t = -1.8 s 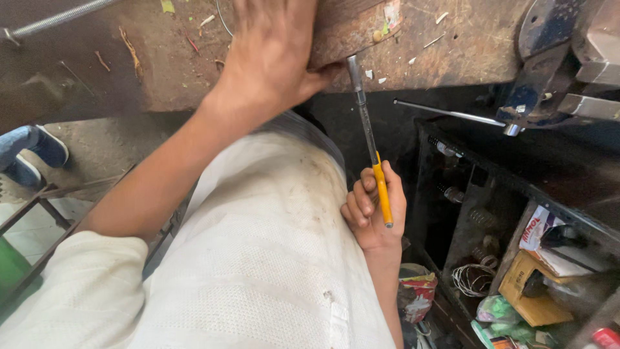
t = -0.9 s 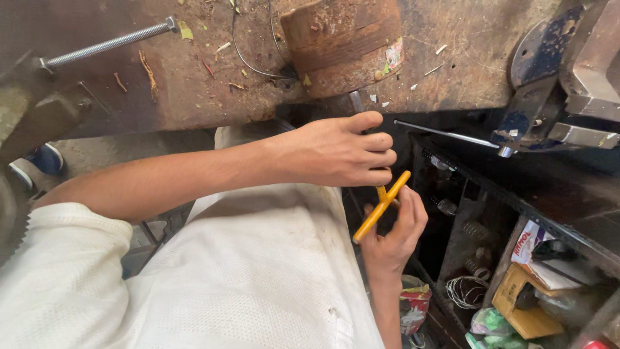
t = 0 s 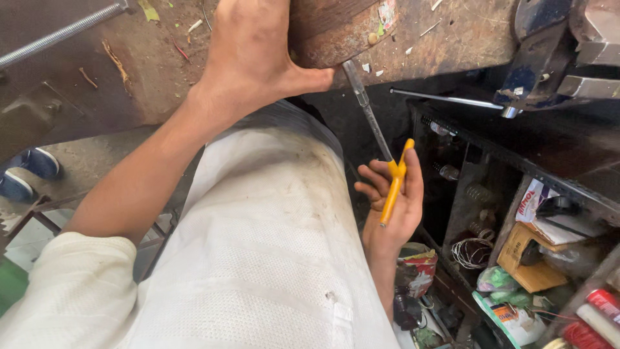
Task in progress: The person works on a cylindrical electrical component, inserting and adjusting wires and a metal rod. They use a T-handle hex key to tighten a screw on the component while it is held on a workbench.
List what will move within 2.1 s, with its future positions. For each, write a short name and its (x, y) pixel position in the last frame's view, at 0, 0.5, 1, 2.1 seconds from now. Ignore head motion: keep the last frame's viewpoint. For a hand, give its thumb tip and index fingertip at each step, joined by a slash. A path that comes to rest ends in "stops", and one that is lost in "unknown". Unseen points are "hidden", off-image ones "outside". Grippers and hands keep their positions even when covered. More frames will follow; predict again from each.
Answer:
yellow T-handle socket wrench: (387, 153) (374, 152) (381, 152) (376, 143)
left hand: (320, 73)/(292, 5) (318, 73)/outside (312, 73)/outside (313, 78)/outside
right hand: (402, 183)/(418, 154) (405, 165)/(368, 174) (385, 185)/(403, 156) (396, 164)/(369, 196)

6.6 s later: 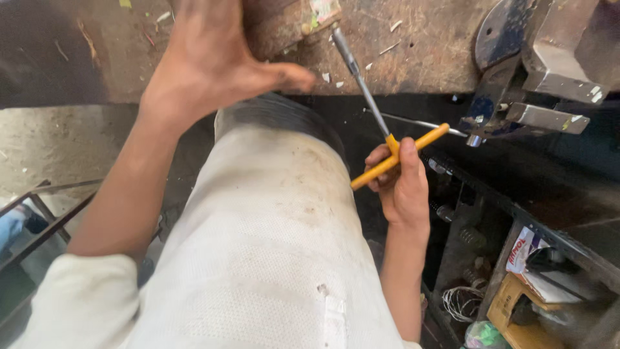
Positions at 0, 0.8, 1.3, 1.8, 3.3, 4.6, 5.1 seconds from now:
yellow T-handle socket wrench: (383, 126) (420, 49) (371, 150) (367, 153) (382, 142) (374, 145) (379, 141)
rusty cylindrical electrical component: (281, 17) outside (329, 15) (321, 15) (356, 32) (359, 26) (365, 24)
left hand: (284, 88)/outside (265, 50)/outside (339, 56)/(341, 7) (315, 52)/(301, 1) (322, 26)/(325, 37) (347, 51)/(330, 14) (350, 49)/(346, 5)
right hand: (411, 148)/(378, 161) (408, 88)/(412, 47) (367, 172)/(369, 148) (360, 169)/(372, 151) (375, 152)/(389, 138) (403, 177)/(377, 183) (401, 173)/(390, 159)

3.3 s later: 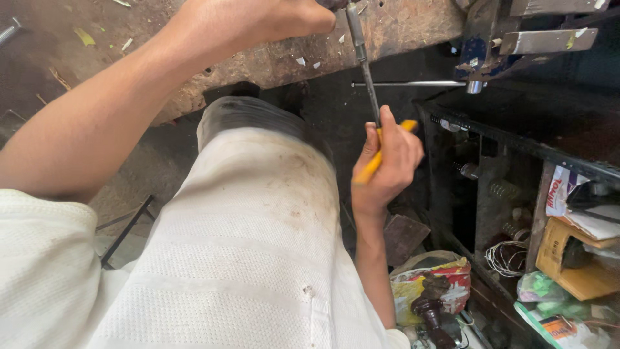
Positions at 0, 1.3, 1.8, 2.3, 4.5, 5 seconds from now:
yellow T-handle socket wrench: (377, 116) (370, 122) (377, 115) (380, 117) (412, 163) (385, 136)
rusty cylindrical electrical component: (325, 3) outside outside hidden outside hidden
left hand: (286, 6)/(292, 18) (318, 26)/outside (320, 24)/outside unknown
right hand: (372, 129)/(384, 110) (408, 150)/(381, 162) (407, 145)/(394, 132) (376, 142)/(419, 137) (395, 187)/(380, 170) (379, 145)/(392, 128)

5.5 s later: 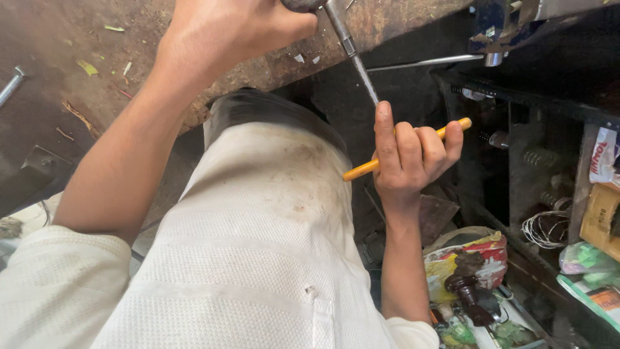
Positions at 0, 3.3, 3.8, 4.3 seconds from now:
yellow T-handle socket wrench: (379, 107) (375, 107) (380, 92) (354, 126)
right hand: (374, 118)/(379, 104) (379, 117)/(376, 103) (380, 104)/(378, 87) (401, 120)/(361, 103)

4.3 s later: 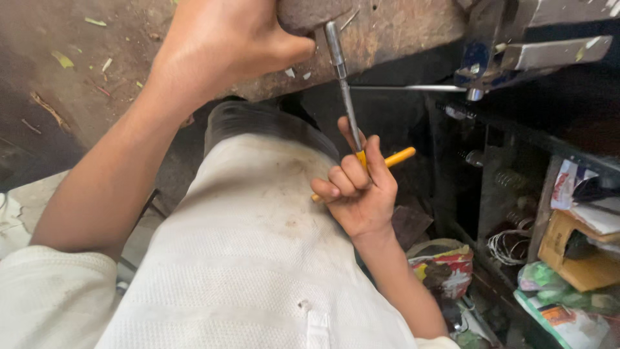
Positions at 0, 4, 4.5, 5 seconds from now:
yellow T-handle socket wrench: (356, 136) (363, 134) (369, 123) (366, 138)
right hand: (402, 134)/(364, 114) (355, 143)/(373, 119) (363, 134)/(381, 111) (357, 149)/(376, 124)

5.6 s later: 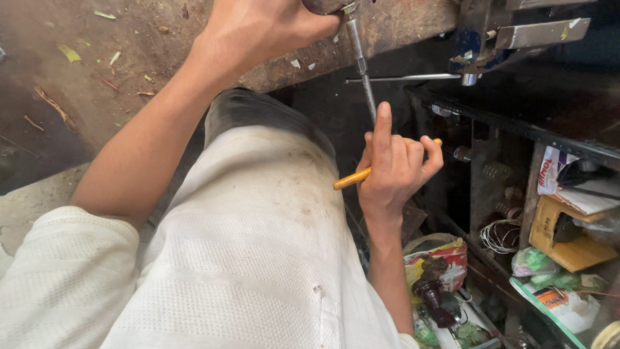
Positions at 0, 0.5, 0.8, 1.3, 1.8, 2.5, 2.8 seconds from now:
yellow T-handle socket wrench: (374, 116) (381, 104) (379, 118) (374, 115) (376, 107) (378, 111) (383, 119)
right hand: (369, 131)/(386, 107) (384, 117)/(390, 93) (386, 119)/(375, 98) (369, 127)/(384, 104) (380, 117)/(386, 96) (382, 116)/(380, 94) (443, 130)/(386, 111)

